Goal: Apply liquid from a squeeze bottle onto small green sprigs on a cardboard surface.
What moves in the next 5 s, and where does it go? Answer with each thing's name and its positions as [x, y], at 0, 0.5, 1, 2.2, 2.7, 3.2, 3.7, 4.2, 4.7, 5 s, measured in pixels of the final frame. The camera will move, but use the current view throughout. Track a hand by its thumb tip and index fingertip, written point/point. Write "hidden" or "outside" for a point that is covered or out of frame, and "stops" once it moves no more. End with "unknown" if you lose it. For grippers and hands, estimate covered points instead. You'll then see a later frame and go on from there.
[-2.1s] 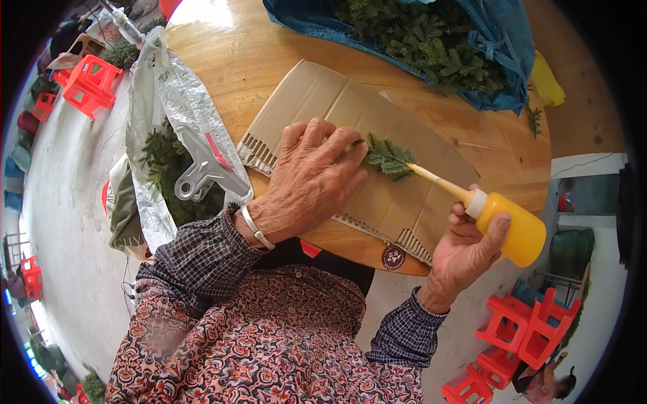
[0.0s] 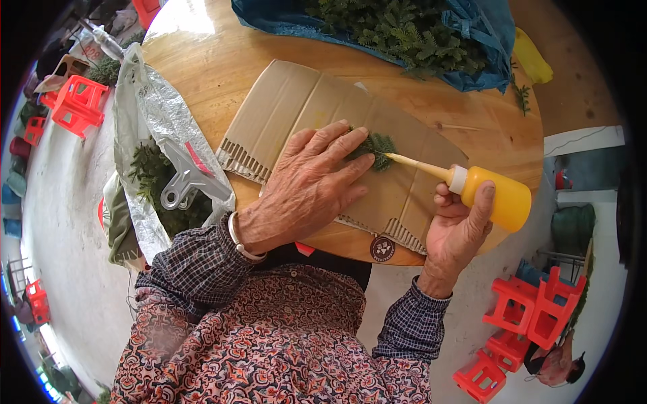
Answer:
yellow squeeze bottle: [491, 197] [493, 200] hidden [502, 216] [503, 220] [497, 209] [496, 211] [496, 215] stops
small green fir sprig: [374, 150] [375, 151] hidden [378, 152] [373, 149] [208, 137] hidden hidden hidden hidden

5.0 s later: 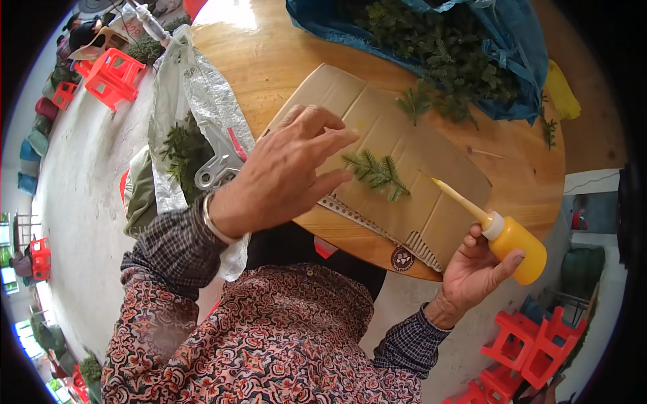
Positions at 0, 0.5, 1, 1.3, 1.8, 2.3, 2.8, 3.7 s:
yellow squeeze bottle: [514, 246] [498, 224] [491, 216] [495, 221] [498, 234] [501, 245] [503, 259] [505, 266]
left hand: [343, 184]/[356, 152] [367, 230]/[373, 180] unknown
right hand: [521, 255]/[506, 220] [504, 230]/[490, 198] [491, 216]/[484, 192] [496, 223]/[490, 199] [502, 236]/[491, 215] [505, 247]/[496, 226] [503, 259]/[501, 239] [511, 272]/[501, 246]

